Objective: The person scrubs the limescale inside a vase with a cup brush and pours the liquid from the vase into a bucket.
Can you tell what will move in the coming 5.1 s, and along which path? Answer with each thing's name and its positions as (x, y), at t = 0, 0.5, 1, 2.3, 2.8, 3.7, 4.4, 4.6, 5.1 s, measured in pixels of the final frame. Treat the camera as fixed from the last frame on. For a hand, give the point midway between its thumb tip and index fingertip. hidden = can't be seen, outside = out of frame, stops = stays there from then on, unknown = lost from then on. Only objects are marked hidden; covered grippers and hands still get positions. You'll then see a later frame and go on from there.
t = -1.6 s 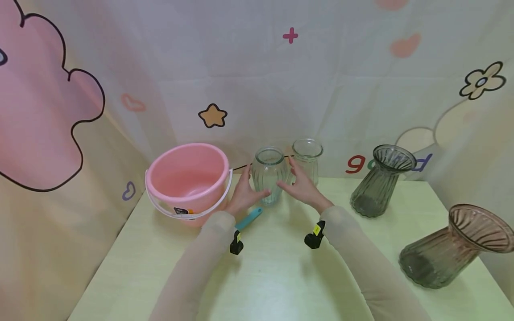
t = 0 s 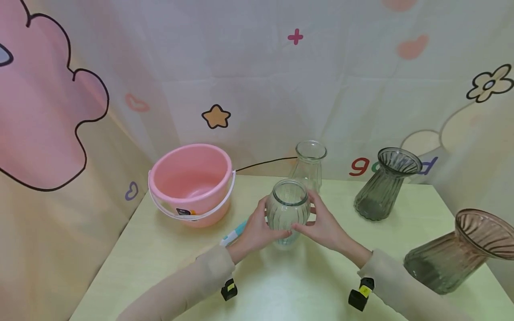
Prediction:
rounded clear ribbed glass vase: (288, 212) (294, 225) (293, 225) hidden (294, 225) stops
yellow sponge cup brush with blue handle: (226, 242) (226, 242) (226, 242) (260, 199) (249, 207) (299, 173) (300, 199) (299, 209) (298, 206)
left hand: (282, 209) (288, 222) (278, 222) (263, 199) (274, 169) (307, 121) (305, 156) (305, 174) (305, 170)
right hand: (296, 204) (303, 216) (303, 218) unknown

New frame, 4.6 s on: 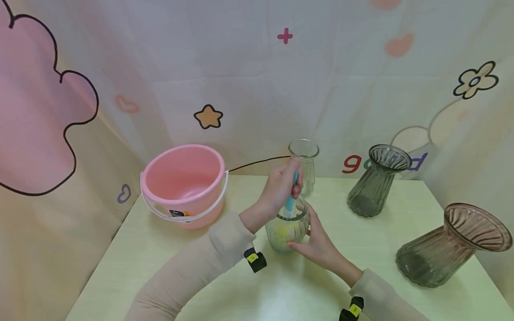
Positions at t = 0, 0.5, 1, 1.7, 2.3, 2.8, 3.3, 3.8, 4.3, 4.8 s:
yellow sponge cup brush with blue handle: (290, 208) (289, 204) (284, 182) (287, 212) (280, 211) (281, 185) (284, 202) (283, 210) (283, 200) (284, 192)
left hand: (297, 172) (296, 169) (286, 140) (294, 182) (287, 179) (283, 143) (287, 166) (288, 180) (286, 163) (287, 157)

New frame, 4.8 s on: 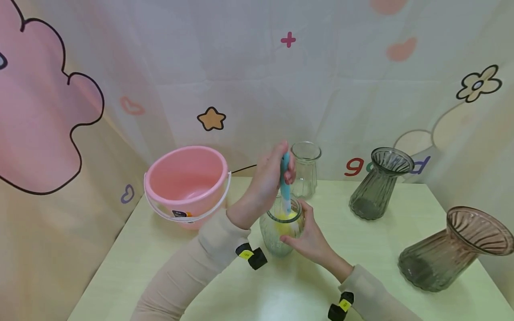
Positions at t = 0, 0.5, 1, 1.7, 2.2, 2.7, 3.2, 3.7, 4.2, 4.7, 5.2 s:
yellow sponge cup brush with blue handle: (286, 193) (289, 213) (284, 213) (283, 190) (286, 214) (280, 213) (279, 207) (282, 189) (288, 212) (285, 212) (287, 194)
left hand: (289, 158) (296, 182) (289, 182) (280, 151) (290, 183) (283, 183) (278, 173) (279, 150) (295, 180) (290, 180) (288, 156)

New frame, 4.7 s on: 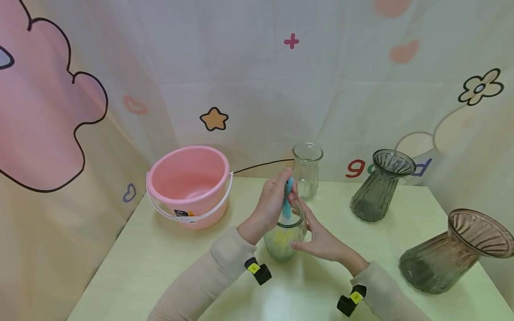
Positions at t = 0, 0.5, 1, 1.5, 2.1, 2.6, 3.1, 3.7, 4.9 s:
yellow sponge cup brush with blue handle: (287, 212) (290, 194) (290, 202) (286, 213) (289, 207) (290, 195) (289, 212) stops
left hand: (292, 181) (290, 156) (290, 166) (290, 181) (293, 173) (289, 156) (295, 181) (291, 180) (289, 180)

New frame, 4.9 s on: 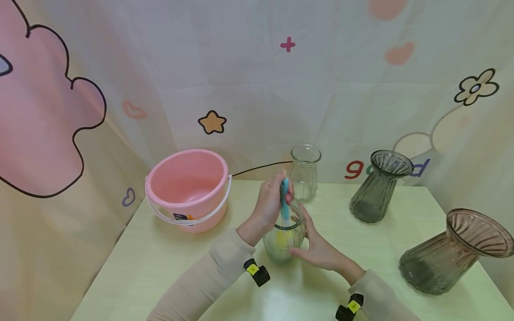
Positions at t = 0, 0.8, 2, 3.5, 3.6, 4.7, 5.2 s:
yellow sponge cup brush with blue handle: (285, 214) (288, 199) (287, 215) (288, 209) (288, 211) (284, 177) (250, 145)
left hand: (287, 182) (284, 161) (294, 183) (290, 171) (292, 175) (285, 124) (254, 84)

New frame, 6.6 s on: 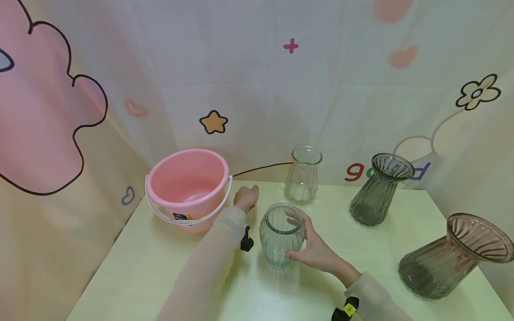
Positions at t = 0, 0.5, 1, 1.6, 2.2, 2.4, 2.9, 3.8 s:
rounded clear ribbed glass vase: (282, 236) (282, 236) (281, 236) (281, 235) (280, 235) (279, 235) (270, 204) (239, 149)
yellow sponge cup brush with blue handle: (245, 199) (247, 200) (249, 203) (226, 244) stops
left hand: (257, 190) (249, 202) (245, 202) (262, 195) (243, 195) (225, 189) (174, 177) (160, 179)
right hand: (289, 226) (289, 226) (288, 226) (287, 227) (284, 227) (284, 226) (275, 199) (225, 163)

